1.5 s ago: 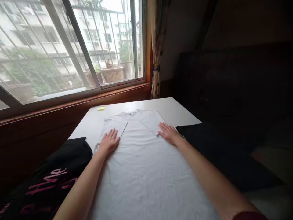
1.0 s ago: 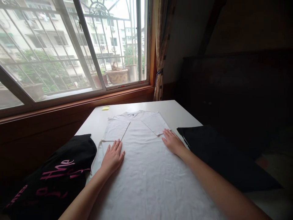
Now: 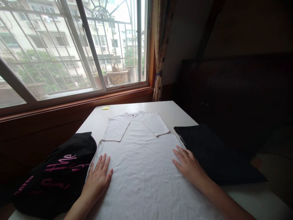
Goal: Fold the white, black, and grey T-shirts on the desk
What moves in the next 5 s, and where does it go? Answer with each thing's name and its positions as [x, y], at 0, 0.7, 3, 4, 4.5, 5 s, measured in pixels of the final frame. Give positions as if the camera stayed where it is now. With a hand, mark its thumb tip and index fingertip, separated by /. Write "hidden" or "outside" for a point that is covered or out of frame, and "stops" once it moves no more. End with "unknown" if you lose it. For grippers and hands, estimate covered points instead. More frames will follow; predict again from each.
white T-shirt: [142, 164] [142, 164] [152, 165] [161, 166] stops
left hand: [110, 170]/[109, 157] [111, 170]/[109, 158] [116, 136]/[116, 132] [117, 179]/[112, 165] [116, 151]/[116, 145] [121, 135]/[119, 130]
right hand: [175, 159]/[173, 151] [200, 194]/[191, 180] [222, 161]/[219, 156] [211, 119]/[211, 119] [210, 131]/[212, 128] unknown

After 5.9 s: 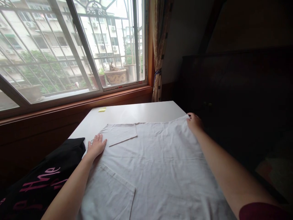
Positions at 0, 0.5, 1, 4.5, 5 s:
white T-shirt: [151, 166] [153, 169] [155, 174] hidden hidden
left hand: [105, 140]/[102, 135] [103, 163]/[107, 154] [102, 198]/[106, 180] unknown
right hand: [187, 119]/[187, 114] [200, 141]/[201, 135] [211, 149]/[211, 142] unknown

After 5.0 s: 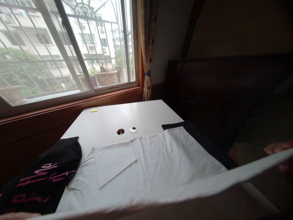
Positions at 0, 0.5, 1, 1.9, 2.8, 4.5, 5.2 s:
white T-shirt: hidden [151, 166] [150, 161] [147, 159] [145, 160] [145, 164] [146, 164]

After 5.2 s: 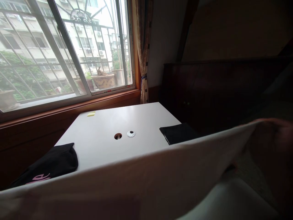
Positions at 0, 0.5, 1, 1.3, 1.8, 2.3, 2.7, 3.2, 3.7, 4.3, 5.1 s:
white T-shirt: [145, 169] [145, 169] [144, 169] [143, 168] [144, 169] [142, 169] [143, 169] [142, 170] [142, 170] [142, 170] [129, 171]

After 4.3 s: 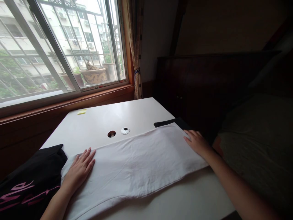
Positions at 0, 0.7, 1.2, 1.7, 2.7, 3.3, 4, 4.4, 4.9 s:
white T-shirt: [136, 166] [123, 169] [111, 172] [109, 180] [123, 172] [122, 172] [123, 171] [122, 171] [107, 175]
left hand: [93, 161]/[95, 151] [90, 163]/[93, 153] [88, 165]/[92, 155] [86, 163]/[91, 157] [96, 159]/[96, 154] [96, 158]/[96, 153] [98, 155]/[98, 154] [99, 149]/[97, 152] [74, 144]/[71, 146]

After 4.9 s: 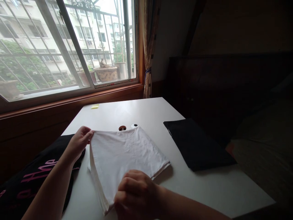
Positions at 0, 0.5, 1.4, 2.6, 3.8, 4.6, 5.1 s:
white T-shirt: [126, 160] [123, 171] [130, 165] [142, 169] [138, 169] [138, 169] [139, 164]
left hand: [96, 131]/[92, 133] [112, 153]/[114, 144] [126, 176]/[131, 159] [135, 143]/[135, 134] [115, 156]/[117, 147] [115, 156]/[118, 148] [115, 156]/[116, 146]
right hand: [114, 209]/[121, 205] [128, 177]/[124, 165] [154, 180]/[145, 170] [160, 148]/[156, 143] [151, 159]/[146, 148] [157, 149]/[154, 142] [160, 147]/[158, 141]

